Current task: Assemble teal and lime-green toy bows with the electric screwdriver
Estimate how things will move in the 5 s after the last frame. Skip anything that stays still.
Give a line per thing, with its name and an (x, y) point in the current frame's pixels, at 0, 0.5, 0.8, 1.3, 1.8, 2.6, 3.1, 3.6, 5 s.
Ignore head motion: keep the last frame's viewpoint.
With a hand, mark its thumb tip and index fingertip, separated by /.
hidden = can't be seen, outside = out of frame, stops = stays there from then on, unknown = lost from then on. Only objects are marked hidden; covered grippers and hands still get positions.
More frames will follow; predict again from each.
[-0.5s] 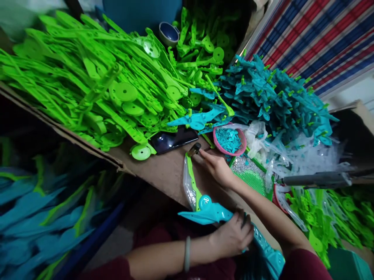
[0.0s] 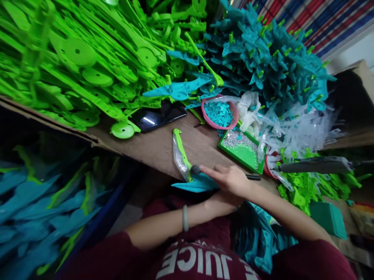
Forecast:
assembled teal and lime toy bow: (231, 194) (228, 192) (225, 192) (226, 191) (223, 191) (222, 188) (222, 188) (226, 189) (225, 187)
small black-handled mallet: (222, 173) (251, 185) (317, 264) (287, 226) (269, 203) (222, 157) stops
right hand: (214, 174)/(202, 164) (255, 193)/(248, 175) (308, 255)/(312, 237) (291, 223)/(290, 209) (268, 201)/(262, 187) (271, 169)/(269, 171) (271, 168)/(268, 168) (281, 171)/(277, 166) (252, 209)/(247, 204)

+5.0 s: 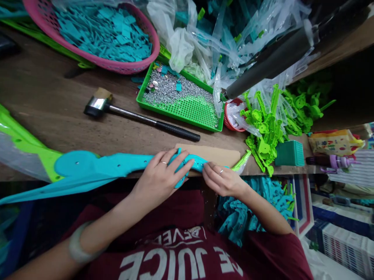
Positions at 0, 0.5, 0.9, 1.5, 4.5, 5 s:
assembled teal and lime toy bow: (169, 163) (170, 163) (182, 159) (188, 159) hidden hidden
left hand: (185, 173)/(193, 162) (187, 173)/(192, 162) (200, 170)/(201, 156) (211, 172)/(208, 153) unknown
right hand: (209, 178)/(204, 173) (212, 172)/(208, 167) (229, 164)/(224, 158) (253, 186)/(255, 180) (270, 213)/(266, 211) (272, 229)/(276, 225)

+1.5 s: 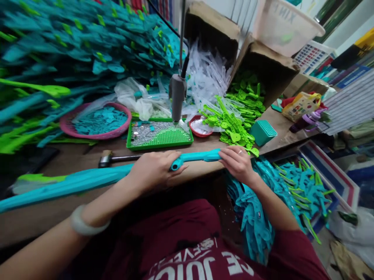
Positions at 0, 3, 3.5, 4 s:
right hand: (221, 161)/(217, 155) (265, 182)/(264, 183) (290, 201)/(294, 196) (309, 222)/(311, 209)

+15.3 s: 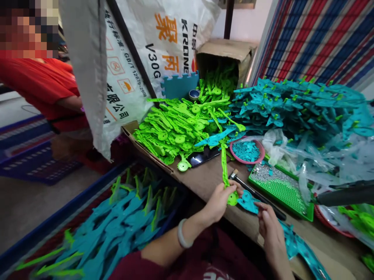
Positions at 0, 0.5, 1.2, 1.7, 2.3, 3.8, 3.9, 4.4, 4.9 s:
lime-green bow limb with disc: (226, 175) (240, 190) (239, 185) (258, 202) (254, 198) (256, 195) (255, 190) (268, 196) (275, 230)
left hand: (242, 186)/(242, 186) (247, 217)/(247, 218) (252, 207)/(246, 202) (255, 215)/(257, 204) (251, 205)/(255, 201) (254, 192)/(266, 197) (249, 187)/(264, 191) (267, 197)/(269, 196) (279, 231)/(283, 215)
right hand: (258, 208)/(251, 203) (245, 219)/(245, 232) (257, 207)/(253, 207) (260, 211)/(261, 216) (256, 210)/(258, 216) (280, 227)/(279, 220) (278, 231)/(274, 213) (279, 230)/(279, 218) (302, 222)/(293, 226)

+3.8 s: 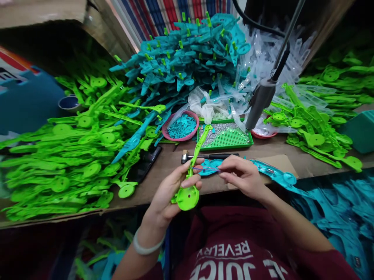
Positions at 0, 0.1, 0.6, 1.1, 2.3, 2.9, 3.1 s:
lime-green bow limb with disc: (193, 165) (191, 162) (198, 159) (217, 182) (219, 171) (225, 181) (227, 181)
left hand: (192, 163)/(202, 160) (187, 163)/(198, 157) (198, 161)/(206, 157) (219, 180)/(224, 162) (218, 177)/(222, 166) (224, 182)/(231, 172) (226, 186)/(233, 175)
right hand: (220, 176)/(218, 171) (219, 181)/(215, 167) (216, 180)/(210, 172) (229, 159)/(229, 166) (224, 171)/(222, 171) (229, 176)/(227, 176) (230, 177)/(231, 167)

